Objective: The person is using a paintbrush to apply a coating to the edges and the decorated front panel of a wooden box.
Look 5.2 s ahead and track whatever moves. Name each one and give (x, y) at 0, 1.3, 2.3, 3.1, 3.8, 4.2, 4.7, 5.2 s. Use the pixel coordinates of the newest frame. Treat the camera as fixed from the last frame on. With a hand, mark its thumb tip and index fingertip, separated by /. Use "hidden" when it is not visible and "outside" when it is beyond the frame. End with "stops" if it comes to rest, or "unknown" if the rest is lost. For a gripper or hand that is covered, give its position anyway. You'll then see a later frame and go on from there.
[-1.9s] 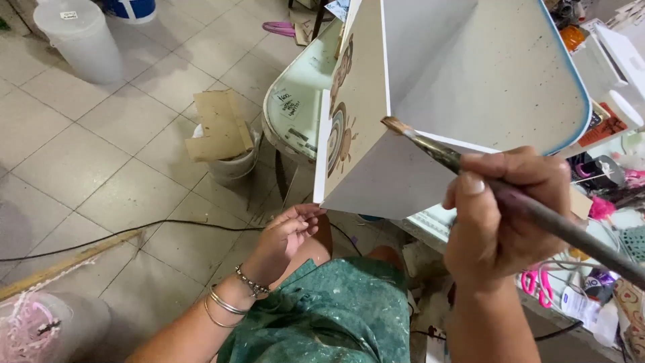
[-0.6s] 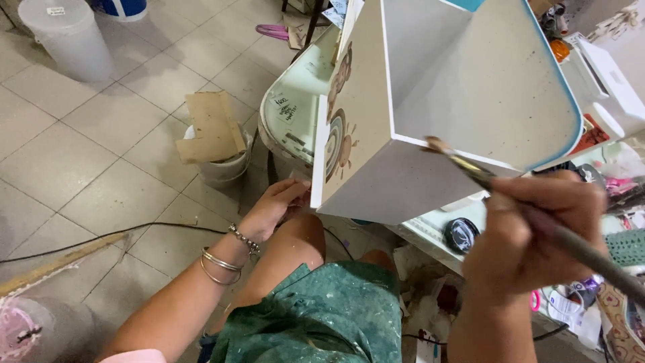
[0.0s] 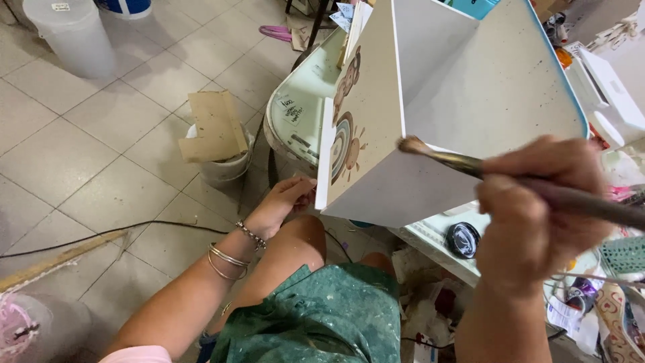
long-handled flat paintbrush: (529, 187) (589, 250) (613, 116) (608, 201) (613, 246) (528, 203) (533, 215) (595, 195)
white wooden box with bear and rainbow design: (438, 116) (437, 134) (410, 131) (417, 124) (425, 128) (432, 127) (437, 101) (437, 101)
left hand: (314, 182)/(315, 195) (323, 171)/(319, 186) (364, 245)/(368, 237) (325, 220)/(334, 211) (349, 225)/(356, 215) (351, 231)/(355, 232) (341, 236)/(346, 235) (321, 264)/(322, 256)
right hand: (497, 175)/(504, 178) (559, 224)/(583, 230) (587, 92)/(609, 101) outside/(620, 196) (588, 225)/(580, 222) (505, 199)/(509, 190) (512, 200)/(514, 187) (613, 242)/(595, 224)

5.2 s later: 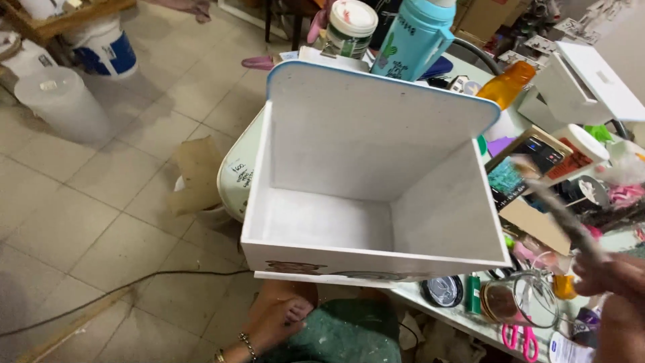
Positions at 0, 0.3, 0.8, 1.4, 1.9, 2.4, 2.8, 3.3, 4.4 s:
long-handled flat paintbrush: (579, 237) (467, 220) (469, 176) (445, 200) (457, 205) (413, 199) (434, 176) (454, 186) (340, 173)
left hand: (305, 325)/(307, 314) (304, 316)/(306, 320) (303, 312)/(310, 309) (302, 307)/(310, 311) (297, 302)/(292, 313) (296, 309)/(301, 311) (294, 301)/(292, 306) (287, 297)/(279, 313) (288, 300)/(286, 305)
right hand: (606, 295)/(584, 271) (442, 226)/(431, 193) (476, 189)/(471, 170) (419, 190)/(418, 188) (438, 195)/(434, 193) (397, 193)/(393, 189) (430, 184)/(420, 172) (463, 190)/(446, 184) (317, 167)/(316, 161)

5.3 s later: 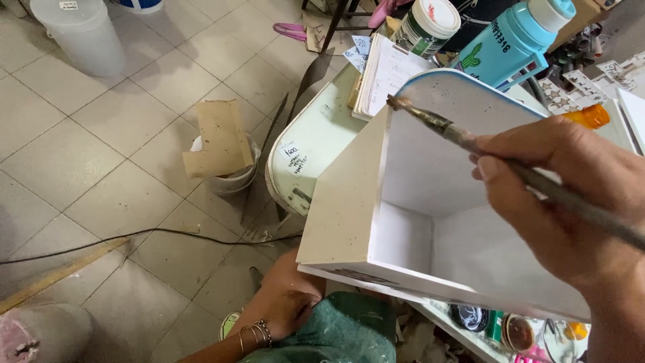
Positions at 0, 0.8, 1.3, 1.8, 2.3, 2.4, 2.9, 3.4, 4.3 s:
long-handled flat paintbrush: (519, 169) (534, 133) (514, 240) (547, 330) outside outside outside outside hidden
left hand: (323, 300)/(320, 299) (321, 298)/(320, 298) (310, 301)/(304, 306) (309, 308)/(315, 304) (311, 309)/(319, 304) (312, 309)/(318, 303) stops
right hand: (492, 157)/(482, 149) (549, 136)/(536, 127) (536, 253)/(527, 262) (570, 349)/(546, 336) outside outside outside outside unknown

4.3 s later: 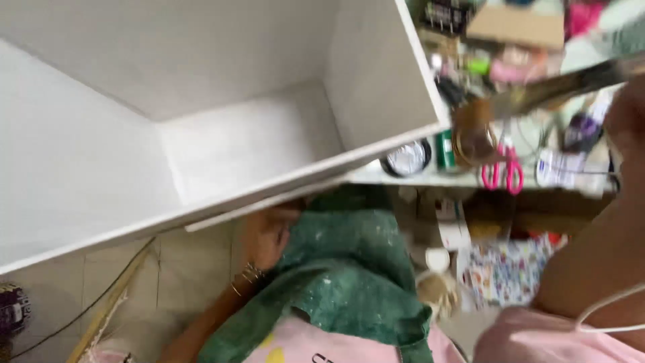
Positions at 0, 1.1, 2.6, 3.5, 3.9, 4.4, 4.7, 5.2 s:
long-handled flat paintbrush: hidden (436, 94) (474, 183) outside outside outside outside (554, 278)

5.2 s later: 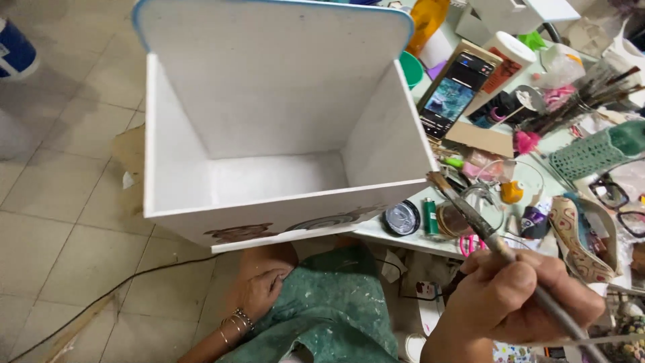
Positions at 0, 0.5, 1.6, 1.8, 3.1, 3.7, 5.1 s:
long-handled flat paintbrush: (509, 260) (374, 279) (211, 67) (182, 10) (479, 199) (338, 107) (256, 57)
white wooden box with bear and rainbow design: (282, 129) (282, 129) (282, 129) (282, 129) (282, 106) (265, 93) (235, 102)
left hand: (280, 279)/(286, 272) (281, 278)/(287, 271) (265, 272)/(270, 258) (256, 270)/(270, 265) (266, 227)/(279, 233) (265, 214)/(280, 229) (255, 210)/(270, 208)
right hand: (535, 264)/(537, 268) (388, 292)/(395, 286) (190, 59)/(208, 64) (147, 17)/(173, 11) (469, 188)/(486, 181) (332, 97)/(336, 91) (234, 46)/(233, 38)

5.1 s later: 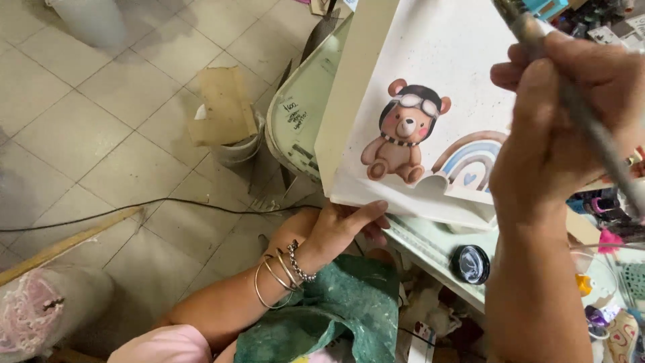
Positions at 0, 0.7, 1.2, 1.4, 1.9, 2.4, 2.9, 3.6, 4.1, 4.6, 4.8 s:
long-handled flat paintbrush: (564, 91) (524, 129) (463, 266) (569, 302) (533, 239) (527, 252) (591, 252) (581, 181) (491, 254) (533, 167) (496, 264)
white wooden box with bear and rainbow design: (438, 106) (452, 102) (464, 119) (483, 139) (502, 156) (516, 140) (527, 104) (488, 97) (478, 98) (484, 98) (479, 103)
left hand: (383, 207)/(387, 210) (389, 200)/(392, 211) (385, 201)/(394, 207) (387, 199)/(392, 199) (379, 192)/(383, 214) (387, 193)/(388, 213) (388, 194)/(389, 200) (390, 200)/(388, 207) stops
right hand: (545, 71)/(548, 62) (518, 115)/(516, 128) (457, 247)/(453, 247) (561, 283)/(561, 269) (523, 230)/(522, 230) (528, 240)/(526, 237) (592, 251)/(596, 238) (564, 154)/(554, 153) (480, 219)/(463, 222) (528, 140)/(515, 144) (487, 233)/(477, 226)

